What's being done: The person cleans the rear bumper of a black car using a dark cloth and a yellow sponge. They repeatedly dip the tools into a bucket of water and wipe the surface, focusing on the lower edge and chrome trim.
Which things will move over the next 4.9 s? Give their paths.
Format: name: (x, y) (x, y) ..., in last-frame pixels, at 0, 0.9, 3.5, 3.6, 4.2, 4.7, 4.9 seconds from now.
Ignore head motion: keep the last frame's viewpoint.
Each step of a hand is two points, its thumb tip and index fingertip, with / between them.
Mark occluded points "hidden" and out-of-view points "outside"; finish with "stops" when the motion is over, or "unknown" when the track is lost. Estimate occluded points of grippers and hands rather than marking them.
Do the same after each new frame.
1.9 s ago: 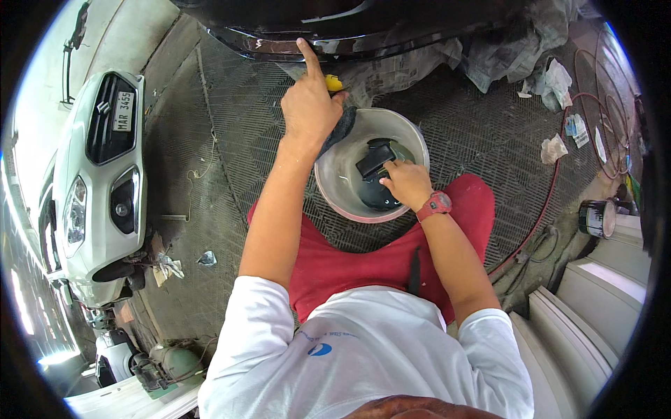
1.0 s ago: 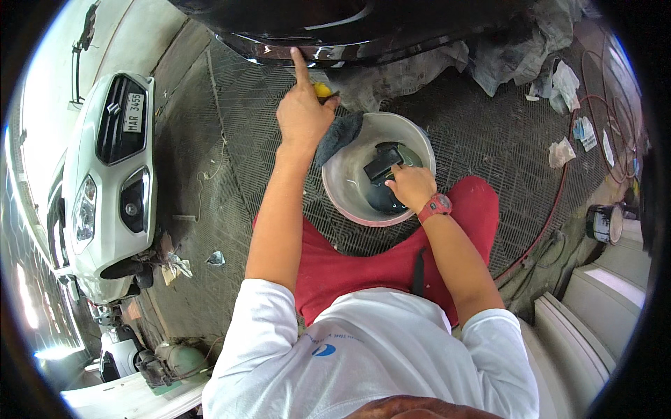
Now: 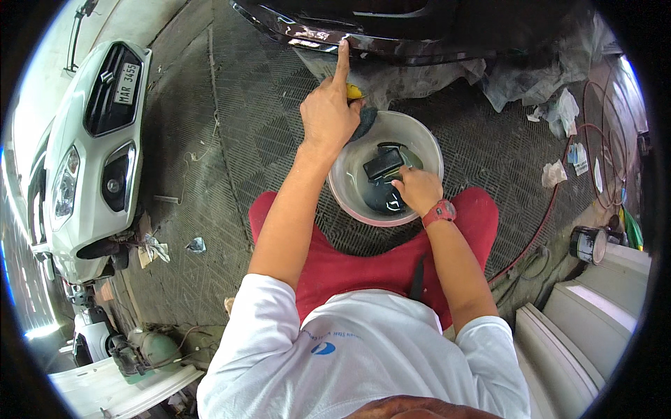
dark grey cloth: (363, 122) (353, 125) (436, 87) (444, 88) (380, 166) (316, 158) (325, 155)
yellow sponge: (354, 92) (374, 174) (374, 174) (374, 174) (374, 174) (374, 174) (366, 175)
black sanding block: (383, 163) (392, 163) (381, 158) (381, 158) (372, 160) (361, 161) (361, 161)
left hand: (362, 103)/(341, 43) (357, 149)/(342, 128) (377, 169)/(369, 171) (378, 169)/(369, 171) (329, 151)/(371, 148) (309, 161)/(305, 147) (348, 171)/(324, 149)
right hand: (395, 182)/(405, 174) (398, 176)/(404, 170) (411, 97)/(381, 73) (419, 100)/(392, 74) (404, 142)/(403, 122) (449, 168)/(454, 159) (445, 165)/(455, 156)

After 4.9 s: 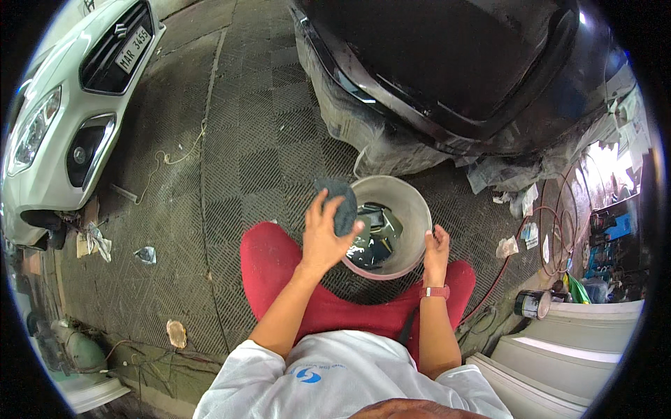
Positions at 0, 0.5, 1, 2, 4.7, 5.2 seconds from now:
translucent white plastic bucket: (382, 227) (385, 229) (382, 229) (377, 235) (617, 262) (609, 259)
dark grey cloth: (340, 204) (344, 209) (340, 210) (375, 241) (617, 254) (610, 254)
yellow sponge: (387, 233) (356, 229) (356, 226) (352, 221) hidden hidden
left hand: (358, 224)/(339, 199) (346, 231)/(332, 191) (341, 226)/(327, 198) (365, 247)/(358, 233) unknown
right hand: (428, 232)/(436, 226) (424, 239)/(425, 235) (425, 234)/(424, 236) (421, 236)/(422, 241) (622, 277)/(618, 280) (615, 267)/(611, 272)

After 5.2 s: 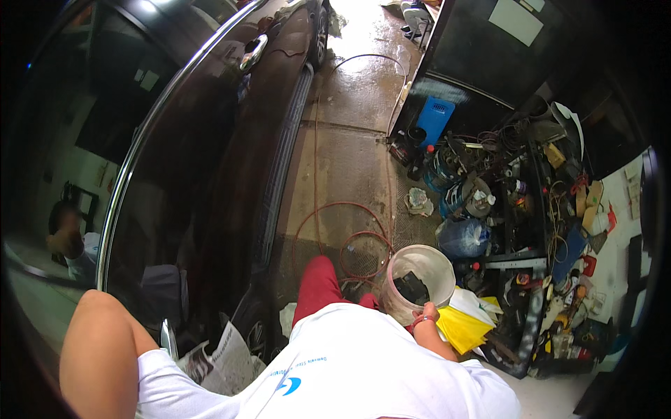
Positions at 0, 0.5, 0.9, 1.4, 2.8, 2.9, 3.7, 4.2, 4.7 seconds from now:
translucent white plastic bucket: (419, 281) (428, 210) (393, 122) (367, 40) (398, 18) (397, 16) outside outside (425, 8)
dark grey cloth: (411, 287) (420, 217) (390, 128) (364, 45) (394, 19) (392, 17) outside outside (422, 7)
right hand: (425, 304)/(426, 305) (435, 228)/(430, 232) (406, 134)/(407, 141) (385, 46)/(387, 50) (401, 18)/(401, 21) (398, 16)/(398, 18) outside outside (425, 6)/(424, 7)

